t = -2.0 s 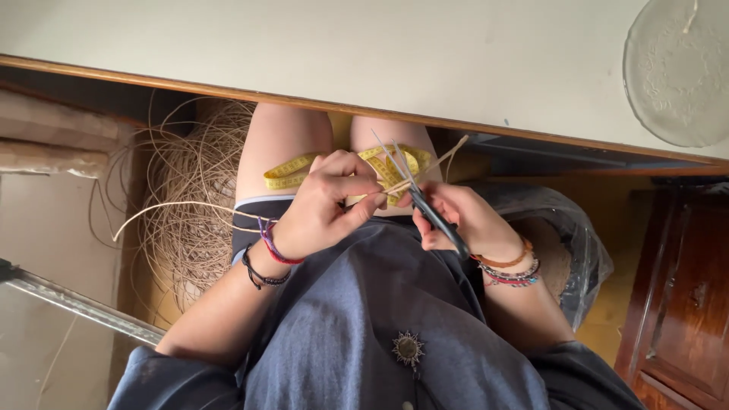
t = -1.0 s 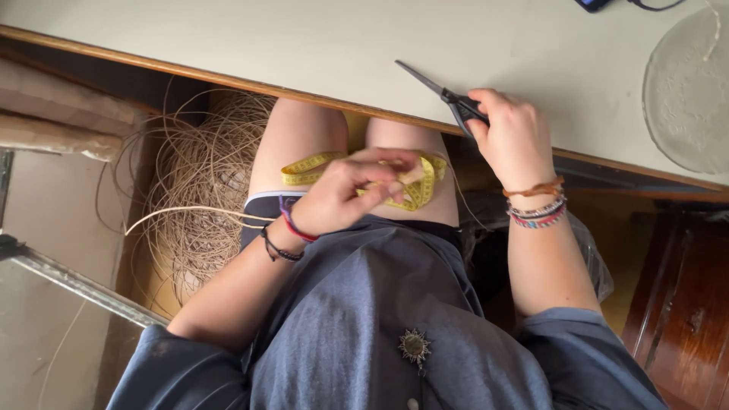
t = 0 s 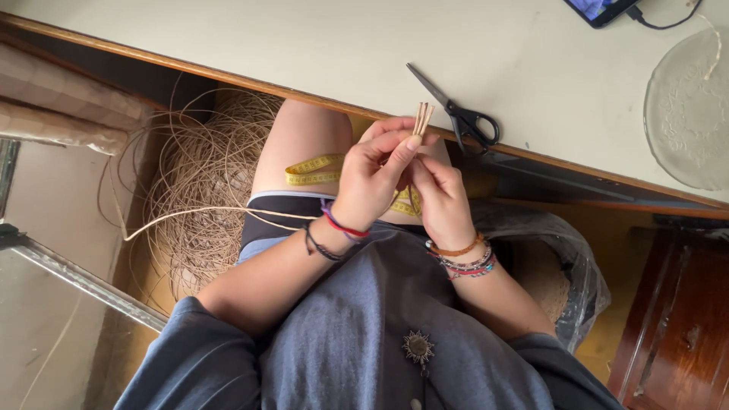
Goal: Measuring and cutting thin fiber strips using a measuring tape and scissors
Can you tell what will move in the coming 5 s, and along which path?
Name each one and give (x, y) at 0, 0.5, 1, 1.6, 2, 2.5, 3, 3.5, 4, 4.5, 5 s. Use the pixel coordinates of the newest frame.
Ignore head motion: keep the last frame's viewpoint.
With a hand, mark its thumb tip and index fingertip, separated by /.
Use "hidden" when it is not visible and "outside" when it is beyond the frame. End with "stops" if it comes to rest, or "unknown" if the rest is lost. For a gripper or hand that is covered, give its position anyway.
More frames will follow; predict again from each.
bundle of tan fiber strips: (415, 137) (377, 146) (435, 216) (414, 217) (434, 195) (448, 225) (426, 186) (438, 191) (445, 222) (419, 172) (437, 173)
left hand: (418, 137)/(428, 137) (303, 97)/(316, 99) (433, 206)/(443, 181) (392, 238)/(392, 183) (363, 186)/(348, 183) (465, 251)/(457, 188) (294, 164)/(271, 181) (377, 181)/(376, 188) (455, 245)/(464, 180) (304, 173)/(291, 177) (347, 175)/(353, 184)
right hand: (411, 159)/(398, 181) (464, 182)/(458, 205) (441, 207)/(451, 222) (470, 227)/(474, 238) (526, 218)/(526, 231) (457, 230)/(469, 238) (566, 219)/(563, 233) (508, 207)/(506, 219) (472, 227)/(484, 235) (547, 210)/(550, 227) (535, 193)/(520, 198)

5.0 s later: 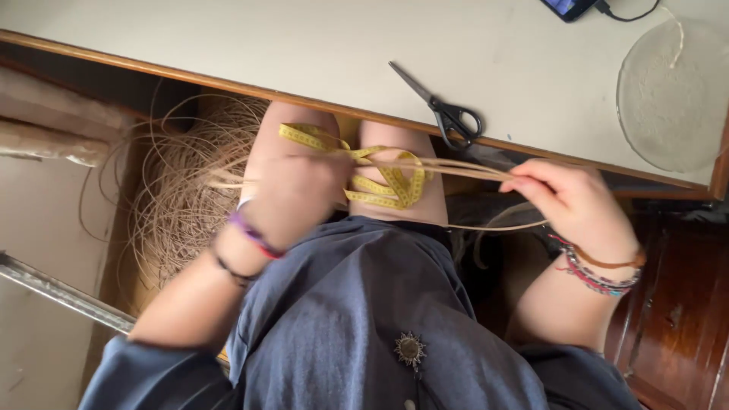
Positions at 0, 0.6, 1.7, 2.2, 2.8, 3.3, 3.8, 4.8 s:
black-handled scissors: (439, 107) (439, 107) (439, 107) (439, 107) (437, 110) (430, 199) (411, 183) (447, 104)
bundle of tan fiber strips: (421, 165) (413, 184) (376, 184) (380, 189) (355, 182) (344, 160) (362, 178) (385, 169)
left hand: (333, 172)/(340, 181) (374, 187)/(361, 194) (301, 193)/(291, 199) (402, 188)/(396, 192) (371, 179)/(362, 191) (357, 158)/(358, 171) (377, 176)/(378, 184) (392, 174)/(395, 184)
right hand: (516, 180)/(503, 186) (463, 189)/(457, 189) (458, 186)/(456, 196) (442, 150)/(438, 144) (454, 140)/(456, 109) (437, 237)/(423, 216) (414, 206)/(393, 200) (466, 131)/(471, 105)

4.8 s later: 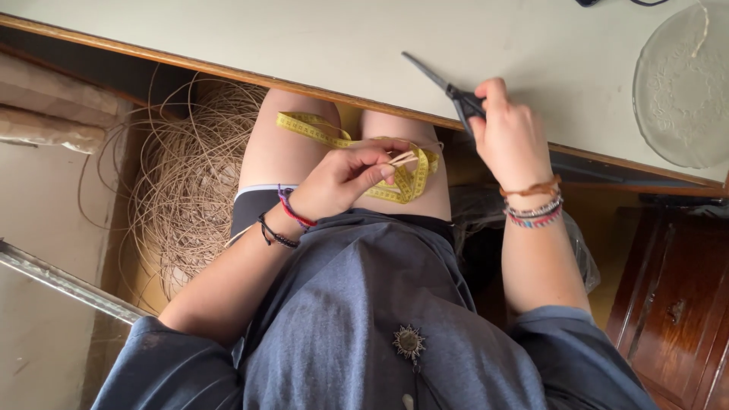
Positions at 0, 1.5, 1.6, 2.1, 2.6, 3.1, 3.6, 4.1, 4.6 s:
bundle of tan fiber strips: (387, 164) (408, 144) (410, 140) (383, 158) (419, 213) (419, 183) (425, 207) (416, 209) (418, 191)
left hand: (395, 169)/(398, 180) (411, 142)/(422, 143) (416, 142)/(422, 138) (323, 112)/(333, 122) (426, 225)/(444, 167) (299, 176)/(338, 162) (405, 202)/(404, 186) (414, 253)/(416, 158) (310, 178)/(303, 188)
right hand: (473, 124)/(480, 97) (406, 161)/(392, 161) (409, 165)/(394, 171) (435, 186)/(432, 198) (425, 202)/(428, 214) (515, 203)/(524, 224) (464, 208)/(449, 200) (483, 217)/(488, 225) (527, 216)/(534, 228)

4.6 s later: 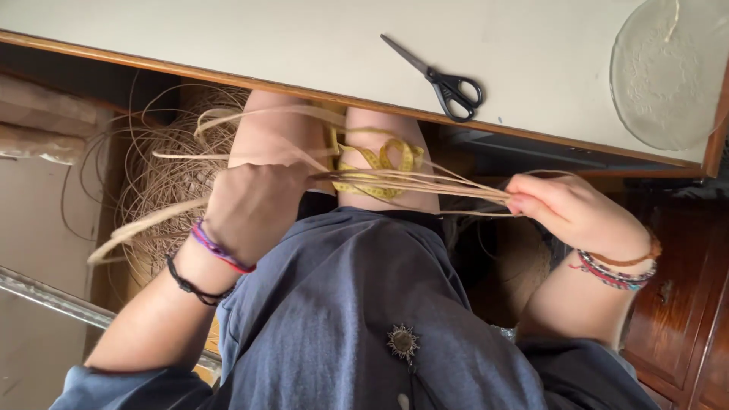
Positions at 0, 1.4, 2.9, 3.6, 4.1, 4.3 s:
bundle of tan fiber strips: (404, 182) (394, 182) (378, 172) (370, 177) (366, 185) (364, 193)
left hand: (296, 175)/(289, 186) (315, 196)/(312, 186) (311, 165)/(308, 192) (332, 196)/(321, 192) (314, 192)/(303, 190) (372, 222)/(358, 153)
right hand: (514, 201)/(521, 212) (489, 197)/(489, 199) (460, 179)/(458, 188) (431, 183)/(428, 183) (443, 179)/(444, 191) (409, 194)/(400, 193)

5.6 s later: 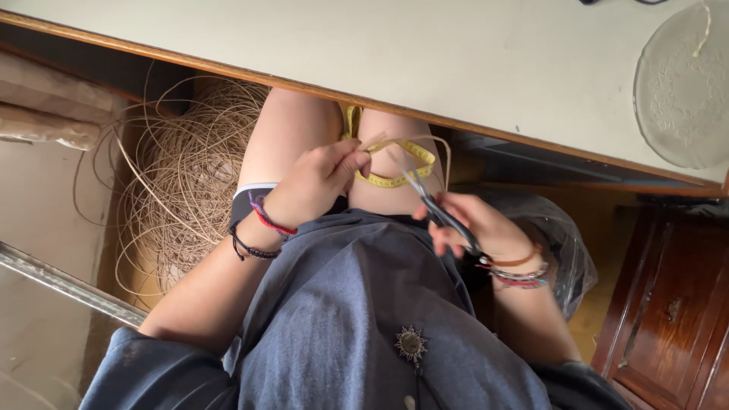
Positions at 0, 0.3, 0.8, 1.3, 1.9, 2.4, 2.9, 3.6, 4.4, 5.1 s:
black-handled scissors: (427, 199) (419, 184) (429, 185) (472, 61) (447, 68) stops
yellow measuring tape: (385, 153) (385, 153) (385, 153) (385, 153) (385, 153) (385, 153) (379, 150) (396, 193) (386, 216) (381, 227)
bundle of tan fiber strips: (347, 159) (362, 178) (381, 183) (371, 164) (361, 165) (171, 202) hidden hidden hidden hidden
single long tan fiber strip: hidden hidden hidden (436, 204) (408, 159) (363, 180) (382, 165) (420, 168) (435, 184) (384, 204)
left hand: (366, 153)/(366, 172) (383, 176)/(379, 197) (389, 186)/(382, 212) (378, 173)/(377, 193) (372, 170)/(366, 192) (321, 165)/(307, 179) (363, 137)/(363, 138) (370, 188)/(362, 188) (329, 214)/(339, 208) (372, 224)/(371, 211)
right hand: (429, 236)/(421, 216) (410, 213)/(403, 197) (426, 219)/(423, 215) (485, 92)/(497, 71) (416, 161)/(405, 164) (378, 173)/(365, 166) (398, 169)/(386, 165) (436, 175)/(435, 177) (444, 192)/(446, 193) (399, 200)/(394, 201)

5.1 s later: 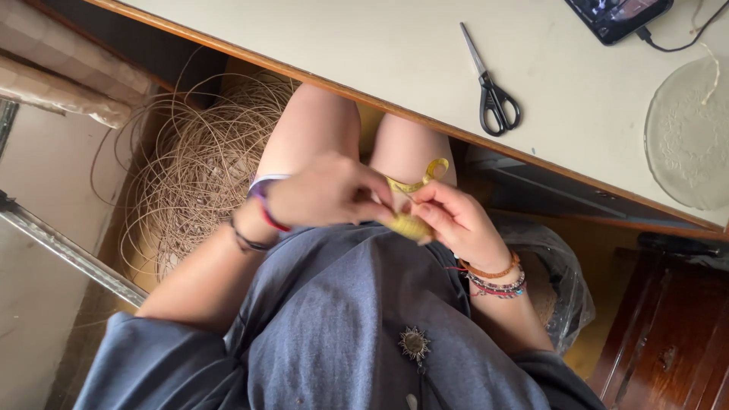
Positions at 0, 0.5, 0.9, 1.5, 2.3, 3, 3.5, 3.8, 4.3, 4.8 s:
yellow measuring tape: (408, 221) (402, 205) (407, 189) (375, 175) (409, 191) (432, 201) (413, 192) (416, 204) (430, 205) (409, 213)
single long tan fiber strip: (410, 202) (399, 205) (396, 187) (363, 163) (404, 185) (438, 214) (416, 187) (438, 210) (426, 198) (415, 215)
left hand: (396, 220)/(396, 209) (392, 217)/(385, 197) (402, 189)/(399, 179) (282, 115)/(276, 118) (349, 164)/(344, 161) (442, 219)/(437, 210) (329, 165)/(320, 160) (380, 176)/(379, 171) (401, 194)/(383, 189) (384, 196)/(381, 205)
right hand: (420, 205)/(415, 205) (416, 205)/(419, 209) (406, 199)/(407, 201) (455, 214)/(447, 226) (472, 214)/(462, 222) (442, 219)/(438, 228) (509, 223)/(501, 228) (477, 225)/(472, 230) (487, 219)/(478, 225) (451, 222)/(445, 228)

